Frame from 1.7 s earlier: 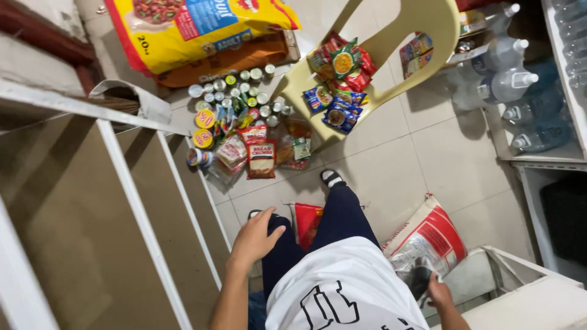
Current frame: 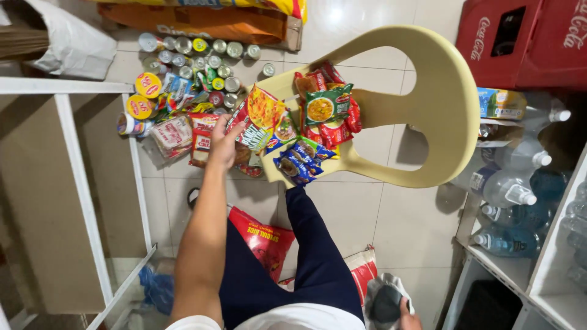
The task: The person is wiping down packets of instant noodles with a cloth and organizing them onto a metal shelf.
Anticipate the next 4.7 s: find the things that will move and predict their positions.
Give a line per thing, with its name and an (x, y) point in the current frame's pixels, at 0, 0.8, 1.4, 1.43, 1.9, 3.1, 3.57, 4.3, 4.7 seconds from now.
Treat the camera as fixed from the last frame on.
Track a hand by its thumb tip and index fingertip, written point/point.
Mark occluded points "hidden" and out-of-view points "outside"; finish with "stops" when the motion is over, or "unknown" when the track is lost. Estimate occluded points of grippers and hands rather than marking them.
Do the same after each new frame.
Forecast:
red and yellow Pancit Canton noodle packet: (256, 119) (98, 243) outside outside outside outside outside outside outside
grey and white wiping cloth: (385, 301) (138, 269) outside outside outside outside outside outside outside
left hand: (244, 126)/(239, 118) (5, 262)/(64, 219) outside outside outside outside outside outside outside
right hand: (402, 296)/(401, 309) (141, 314)/(139, 231) outside outside outside outside outside outside outside

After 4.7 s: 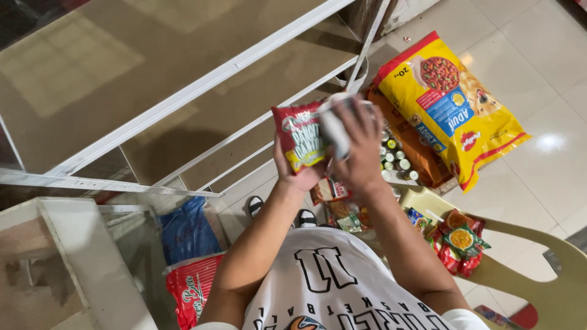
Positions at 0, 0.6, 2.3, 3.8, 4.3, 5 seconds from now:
red and yellow Pancit Canton noodle packet: (305, 135) (303, 144) (290, 117) hidden hidden (283, 126)
grey and white wiping cloth: (341, 124) (337, 124) (272, 159) (313, 133) (313, 125) (310, 123)
left hand: (278, 123)/(315, 111) (278, 132)/(309, 122) (249, 131)/(282, 113) unknown
right hand: (330, 149)/(325, 116) (326, 141)/(314, 107) (276, 189)/(255, 165) (308, 163)/(300, 137) (303, 149)/(300, 119) (305, 162)/(296, 136)

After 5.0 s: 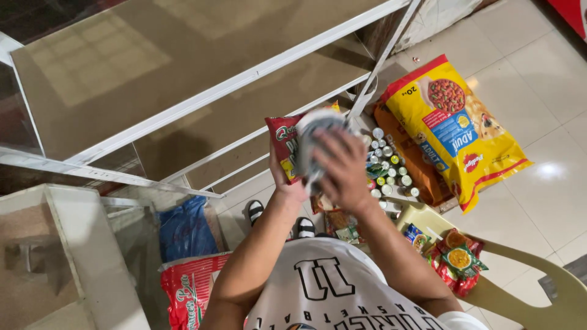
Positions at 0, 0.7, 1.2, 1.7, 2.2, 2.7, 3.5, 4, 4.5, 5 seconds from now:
red and yellow Pancit Canton noodle packet: (292, 139) (318, 118) (275, 156) (308, 147) (312, 146) (316, 133) (289, 155) (285, 137) (279, 135) (279, 130)
grey and white wiping cloth: (319, 139) (293, 157) (304, 156) (295, 162) (291, 164) (283, 164) (335, 131) (280, 177) (298, 159) (288, 149)
left hand: (271, 141)/(307, 126) (266, 140)/(302, 124) (263, 151)/(298, 133) (265, 156)/(300, 137) (272, 147)/(301, 142) (272, 146)/(294, 132) (242, 142)/(285, 129) (257, 144)/(289, 134) (249, 151)/(271, 142) (274, 140)/(290, 128)
right hand: (312, 176)/(305, 150) (283, 179)/(276, 147) (292, 175)/(287, 143) (283, 183)/(279, 149) (281, 174)/(282, 146) (271, 185)/(265, 154) (329, 142)/(331, 116) (280, 215)/(258, 190) (289, 190)/(277, 160) (281, 172)/(274, 142)

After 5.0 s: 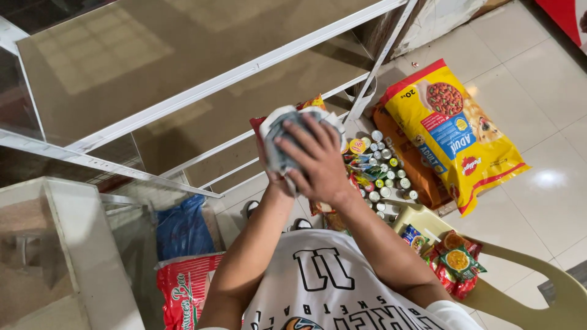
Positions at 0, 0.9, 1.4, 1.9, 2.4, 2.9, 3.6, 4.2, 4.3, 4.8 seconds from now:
red and yellow Pancit Canton noodle packet: (284, 124) (296, 125) (333, 129) (328, 135) (321, 142) (308, 143) (318, 132) (295, 145) (295, 143) (304, 131)
grey and white wiping cloth: (295, 142) (314, 133) (374, 121) (365, 116) (347, 122) (330, 126) (313, 138) (313, 147) (309, 145) (293, 140)
left hand: (279, 134)/(296, 122) (289, 121)/(305, 117) (355, 134)/(319, 99) (327, 133)/(325, 127) (299, 124)/(326, 125) (294, 138)/(318, 130) (290, 133)/(308, 131) (285, 127)/(306, 121) (285, 128)/(307, 121) (273, 123)/(301, 118)
right hand: (289, 165)/(281, 134) (312, 157)/(306, 127) (378, 117)/(371, 111) (362, 129)/(363, 113) (334, 142)/(342, 109) (318, 145)/(318, 116) (298, 155)/(295, 125) (303, 157)/(304, 119) (297, 159)/(301, 117) (280, 160)/(277, 124)

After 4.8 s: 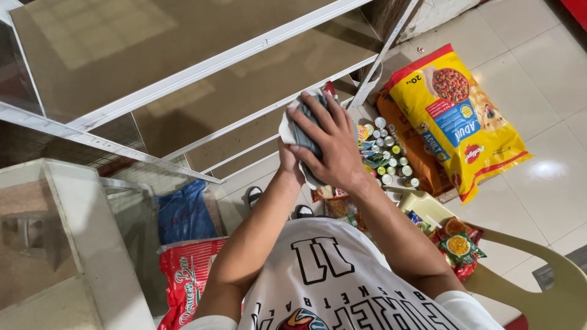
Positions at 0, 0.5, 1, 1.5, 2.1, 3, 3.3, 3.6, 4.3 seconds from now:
red and yellow Pancit Canton noodle packet: (314, 119) (297, 138) (310, 129) (304, 126) (304, 111) (302, 120) (305, 117) (328, 105) (320, 111)
grey and white wiping cloth: (305, 128) (323, 126) (350, 132) (331, 111) (315, 133) (339, 106) (357, 128) (327, 119) (323, 125)
left hand: (282, 111)/(310, 106) (285, 118)/(308, 114) (283, 114)/(312, 108) (276, 105)/(321, 96) (268, 106)/(310, 100) (267, 97)/(307, 92) (271, 97)/(310, 93) (288, 95)/(326, 92) (283, 97)/(319, 92)
right hand: (291, 149)/(288, 111) (315, 134)/(303, 102) (355, 132)/(348, 115) (326, 131)/(314, 100) (296, 154)/(287, 123) (327, 116)/(319, 85) (359, 116)/(359, 97) (319, 155)/(307, 120) (302, 160)/(292, 123)

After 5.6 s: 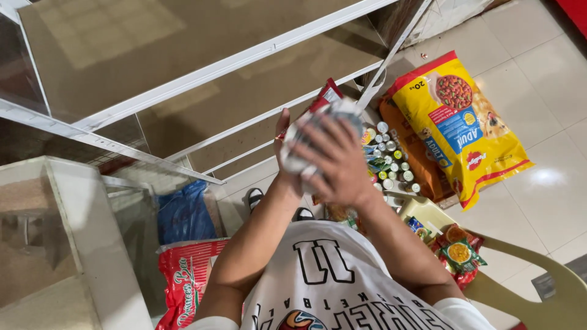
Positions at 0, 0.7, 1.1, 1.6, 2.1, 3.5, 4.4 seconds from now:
red and yellow Pancit Canton noodle packet: (318, 112) (314, 133) (315, 136) (317, 143) (309, 135) (297, 140) (287, 134)
grey and white wiping cloth: (316, 139) (342, 105) (341, 107) (330, 131) (351, 132) (317, 113) (302, 129)
left hand: (283, 106)/(315, 104) (293, 112)/(324, 106) (300, 120)/(313, 122) (310, 112)/(328, 109) (291, 108)/(306, 119) (274, 116)/(318, 111) (268, 125)/(294, 126)
right hand: (302, 169)/(288, 133) (332, 135)/(325, 98) (340, 127)/(329, 97) (341, 156)/(319, 119) (381, 119)/(356, 122) (312, 131)/(308, 99) (296, 148)/(284, 123)

